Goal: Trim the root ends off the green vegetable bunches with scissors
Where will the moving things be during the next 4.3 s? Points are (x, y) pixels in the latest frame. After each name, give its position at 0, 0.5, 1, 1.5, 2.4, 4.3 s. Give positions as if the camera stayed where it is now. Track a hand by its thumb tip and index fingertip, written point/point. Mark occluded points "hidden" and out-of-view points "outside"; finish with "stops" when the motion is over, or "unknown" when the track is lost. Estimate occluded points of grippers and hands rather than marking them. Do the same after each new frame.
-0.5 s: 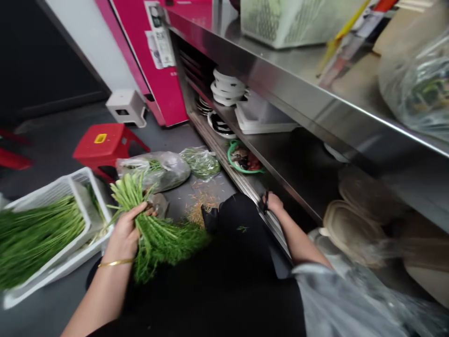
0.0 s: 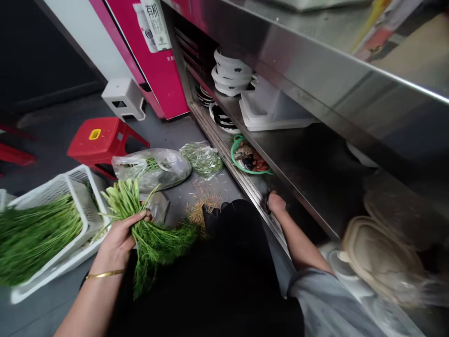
black-handled scissors: (258, 186) (245, 164) hidden hidden hidden hidden
bunch of feathery greens: (145, 232) (139, 235) (117, 270) (127, 276) (115, 298) (45, 234)
left hand: (148, 215)/(147, 209) (132, 211)/(129, 212) (96, 261)/(105, 246) (42, 306)/(71, 258) (92, 279)/(118, 245) (78, 220)/(73, 222)

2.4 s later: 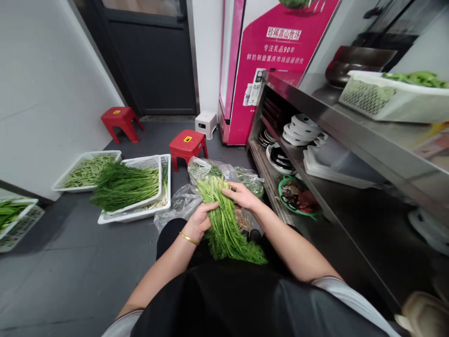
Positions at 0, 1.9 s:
bunch of feathery greens: (224, 222) (139, 183)
left hand: (223, 204)/(229, 196) (157, 184)/(152, 184)

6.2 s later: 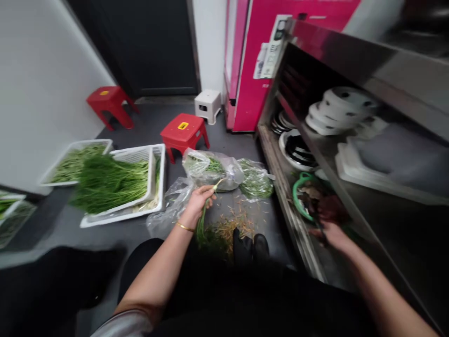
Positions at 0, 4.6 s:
clump of brown root trimmings: (230, 228) (234, 214)
left hand: (217, 190)/(216, 188) (223, 228)/(221, 216)

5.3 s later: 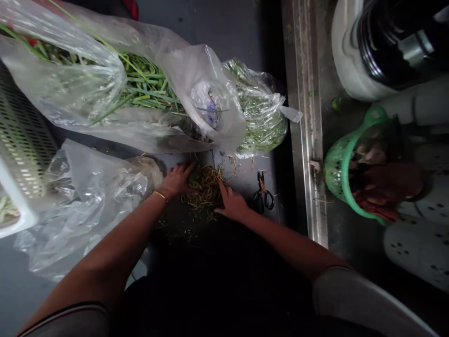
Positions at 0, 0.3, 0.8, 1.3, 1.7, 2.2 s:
clump of brown root trimmings: (203, 187) (208, 180) (163, 204) (134, 88) (121, 85) (156, 98)
large clear bag of vegetable scraps: (133, 89) (133, 89) (133, 89) (133, 89) (126, 101) (85, 85)
left hand: (195, 190)/(192, 163) (199, 200)/(204, 180) (170, 225)/(174, 200) unknown
right hand: (213, 211)/(217, 184) (207, 201)/(216, 181) (181, 219)/(173, 188) (149, 121)/(153, 86) (133, 112)/(138, 63) (194, 132)/(194, 133)

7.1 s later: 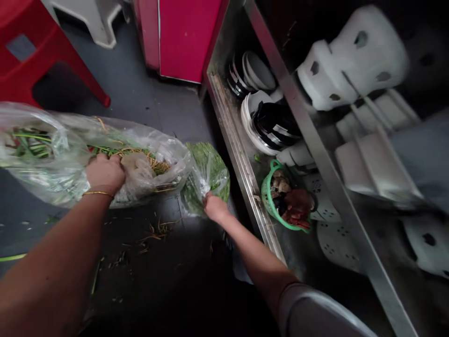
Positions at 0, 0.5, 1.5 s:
large clear bag of vegetable scraps: (95, 157) (51, 196) (16, 301)
small knotted bag of greens: (206, 178) outside outside
left hand: (122, 163)/(117, 164) (73, 258)/(67, 223) unknown
right hand: (205, 202)/(206, 201) (162, 330)/outside outside

